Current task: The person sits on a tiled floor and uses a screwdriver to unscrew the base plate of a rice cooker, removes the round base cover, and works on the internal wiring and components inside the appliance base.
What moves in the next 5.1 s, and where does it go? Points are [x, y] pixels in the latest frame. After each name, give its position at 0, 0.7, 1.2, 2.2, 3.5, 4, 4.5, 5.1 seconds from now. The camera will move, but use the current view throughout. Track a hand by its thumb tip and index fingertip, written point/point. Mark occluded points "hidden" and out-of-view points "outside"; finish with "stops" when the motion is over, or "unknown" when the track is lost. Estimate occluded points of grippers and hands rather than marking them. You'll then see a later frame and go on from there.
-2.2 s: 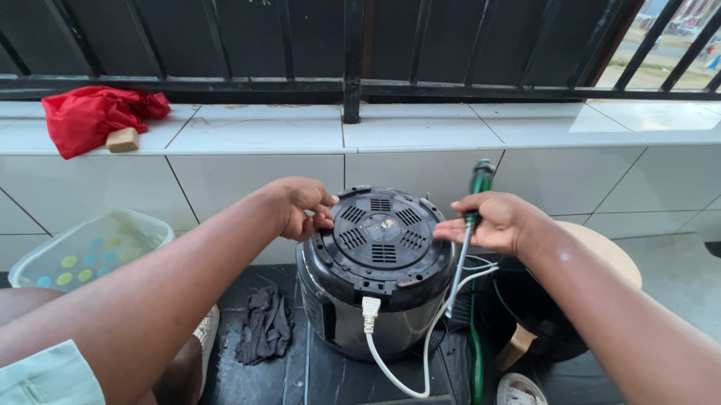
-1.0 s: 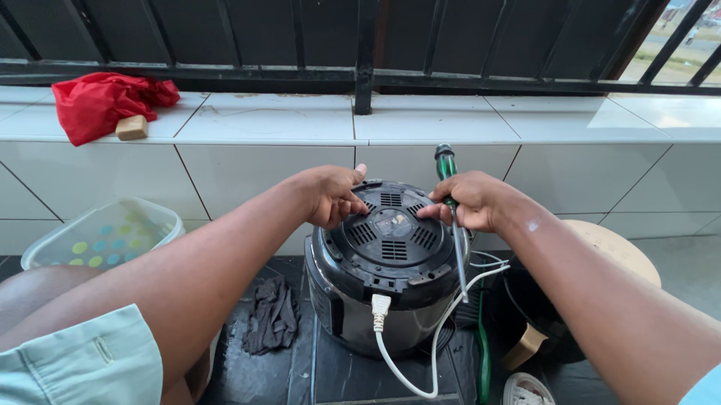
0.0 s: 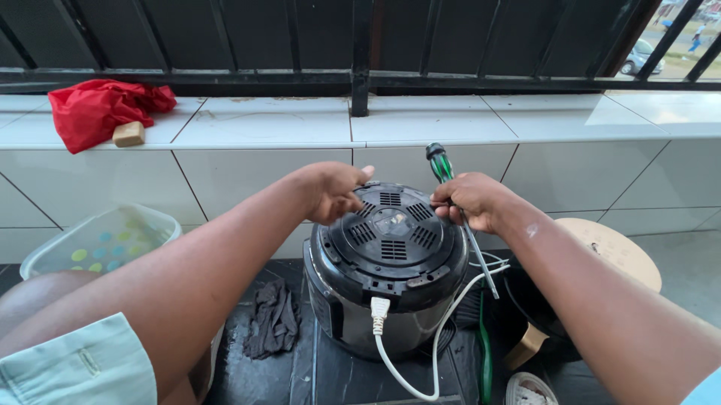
round black vented base cover: [392, 225] [393, 218] [402, 193] [508, 204] [481, 196] [450, 185] [412, 146] [395, 140]
green and black screwdriver handle: [442, 170] [442, 171] [475, 172] [618, 164] [576, 175] [549, 168] [503, 137] [461, 126]
metal screwdriver shaft: [480, 259] [484, 260] [514, 264] [608, 267] [549, 270] [525, 257] [491, 217] [477, 193]
left hand: [369, 167]/[360, 206] [345, 186]/[336, 195] [346, 161]/[341, 171] [448, 170]/[439, 177] [478, 182]/[469, 174] [392, 159]/[377, 171] [367, 162]/[364, 159] [367, 156]/[365, 156]
right hand: [435, 194]/[436, 199] [432, 197]/[435, 199] [461, 186]/[468, 191] [584, 190]/[594, 182] [545, 190]/[552, 185] [521, 181]/[529, 177] [480, 151]/[478, 152] [449, 147]/[453, 143]

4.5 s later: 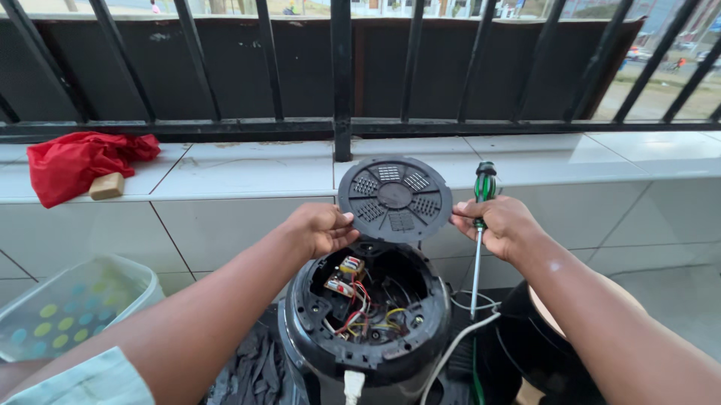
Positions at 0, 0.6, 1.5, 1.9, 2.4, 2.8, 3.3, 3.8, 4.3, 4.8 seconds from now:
round black vented base cover: [394, 198] [380, 187] [374, 182] stops
green and black screwdriver handle: [484, 191] [443, 177] [417, 135] [434, 174] [477, 188] [437, 214] [441, 204] [433, 207] [464, 206] [463, 190]
metal screwdriver shaft: [477, 273] [462, 246] [455, 225] [382, 240] [313, 205] [325, 196] [331, 196] [339, 197] [372, 198] [378, 199]
left hand: [349, 214]/[346, 211] [351, 203]/[350, 203] [354, 204]/[357, 208] [409, 206]/[416, 226] [315, 189]/[323, 196] [324, 192]/[333, 193] [331, 190]/[343, 192] [355, 192]/[363, 196] [324, 182]/[333, 199] [348, 195]/[352, 218]
right hand: [462, 205]/[461, 205] [432, 199]/[436, 194] [413, 155]/[416, 153] [418, 167]/[417, 180] [468, 175]/[467, 181] [438, 200]/[437, 203] [448, 193]/[448, 194] [436, 198]/[444, 198] [469, 192]/[470, 195] [457, 182]/[472, 179]

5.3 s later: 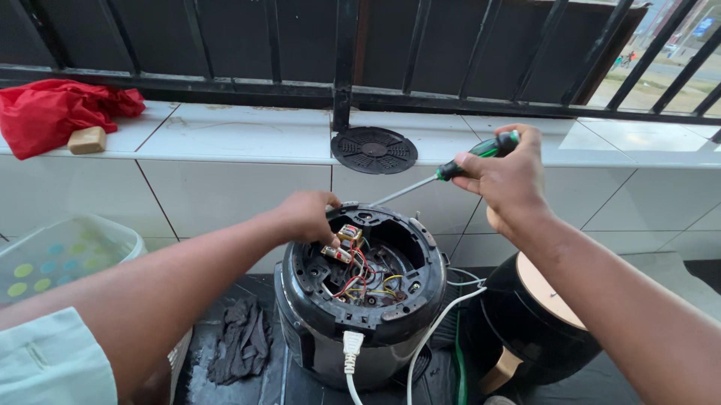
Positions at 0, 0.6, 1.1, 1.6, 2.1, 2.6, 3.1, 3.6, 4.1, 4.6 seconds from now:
green and black screwdriver handle: [479, 154] [450, 156] [458, 155] [462, 157] [407, 147] [362, 154] [346, 158] [369, 159] [399, 151] [456, 145]
metal screwdriver shaft: [399, 194] [387, 201] [388, 198] [390, 205] [347, 224] [324, 237] [312, 244] [325, 241] [343, 227] [382, 213]
left hand: [334, 246]/[335, 207] [329, 259]/[339, 228] [337, 268]/[325, 243] [330, 260]/[323, 247] [328, 244]/[338, 235] [320, 258]/[328, 250] [316, 260]/[320, 251] [308, 251]/[306, 223] [317, 253]/[309, 227] [334, 262]/[312, 233]
right hand: [461, 158]/[499, 132] [430, 164]/[460, 131] [437, 161]/[469, 130] [441, 162]/[472, 130] [392, 153]/[422, 118] [345, 166]/[366, 113] [334, 178]/[337, 98] [345, 156]/[366, 124] [379, 152]/[404, 113] [438, 144]/[467, 114]

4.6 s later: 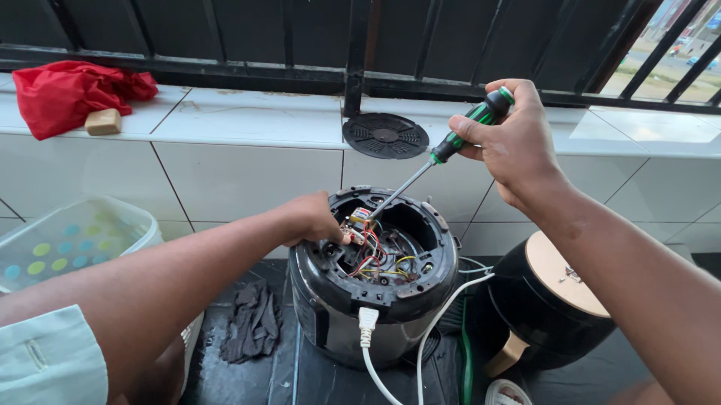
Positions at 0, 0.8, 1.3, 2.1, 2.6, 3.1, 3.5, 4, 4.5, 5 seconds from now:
green and black screwdriver handle: [473, 124] [470, 126] [475, 124] [444, 127] [463, 129] [490, 115] [489, 115] [498, 129] [498, 139] [498, 141]
metal screwdriver shaft: [398, 192] [397, 195] [395, 187] [371, 199] [392, 206] [402, 187] [414, 184] [441, 197] [443, 207] [445, 210]
left hand: [348, 242]/[326, 214] [332, 235]/[327, 197] [337, 226]/[341, 197] [333, 223]/[318, 207] [344, 216]/[340, 210] [342, 196]/[339, 200] [353, 195]/[342, 198] [367, 236]/[358, 215] [367, 249]/[344, 214] [371, 252]/[344, 225]
right hand: [456, 122]/[485, 93] [453, 125]/[482, 91] [458, 120]/[488, 90] [426, 129]/[455, 94] [444, 131]/[471, 89] [475, 122]/[503, 79] [475, 119]/[499, 84] [480, 138]/[499, 97] [480, 150]/[499, 106] [480, 150]/[498, 107]

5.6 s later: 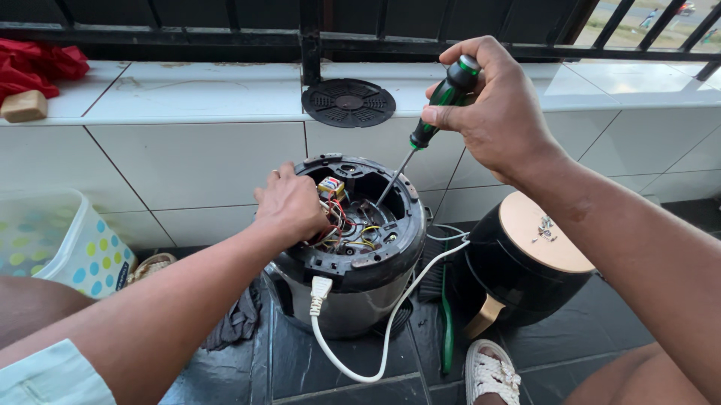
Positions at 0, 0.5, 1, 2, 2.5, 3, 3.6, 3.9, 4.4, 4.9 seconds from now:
green and black screwdriver handle: [444, 101] [442, 104] [441, 92] [337, 116] [375, 85] [379, 96] [399, 158] [387, 236] [389, 104] [348, 56]
metal screwdriver shaft: [394, 178] [391, 181] [360, 157] [301, 182] [320, 163] [319, 161] [325, 175] [322, 200] [321, 164] [323, 155]
left hand: [327, 227]/[308, 207] [326, 238]/[310, 200] [312, 227]/[304, 186] [308, 236]/[292, 181] [309, 236]/[291, 181] [305, 234]/[287, 183] [307, 234]/[301, 181] [306, 235]/[302, 183] [307, 232]/[301, 185] [314, 232]/[298, 180]
right hand: [426, 113]/[442, 62] [423, 115]/[441, 65] [427, 87]/[458, 60] [323, 111]/[343, 76] [359, 70]/[387, 44] [364, 88]/[393, 57] [370, 172]/[400, 145] [360, 247]/[354, 230] [362, 113]/[360, 116] [318, 61]/[328, 71]

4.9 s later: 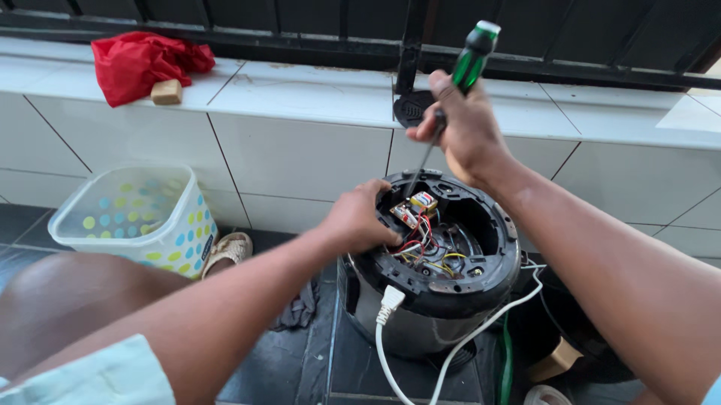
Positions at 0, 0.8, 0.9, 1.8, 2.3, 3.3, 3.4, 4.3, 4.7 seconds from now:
green and black screwdriver handle: [466, 71] [441, 97] [435, 96] [406, 95] [421, 92] [420, 104] [424, 108] [427, 127] [439, 129]
metal screwdriver shaft: [421, 165] [389, 194] [386, 195] [381, 195] [387, 191] [387, 197] [388, 197] [391, 209] [394, 207]
left hand: [395, 239]/[385, 186] [363, 251]/[375, 201] [363, 250]/[374, 196] stops
right hand: [437, 73]/[441, 84] [408, 110]/[407, 117] [403, 110]/[404, 121] [372, 125]/[382, 132] [387, 144]/[424, 40] [370, 88]/[436, 71] [370, 88]/[439, 75] [410, 143]/[417, 106] [434, 110]/[451, 87]

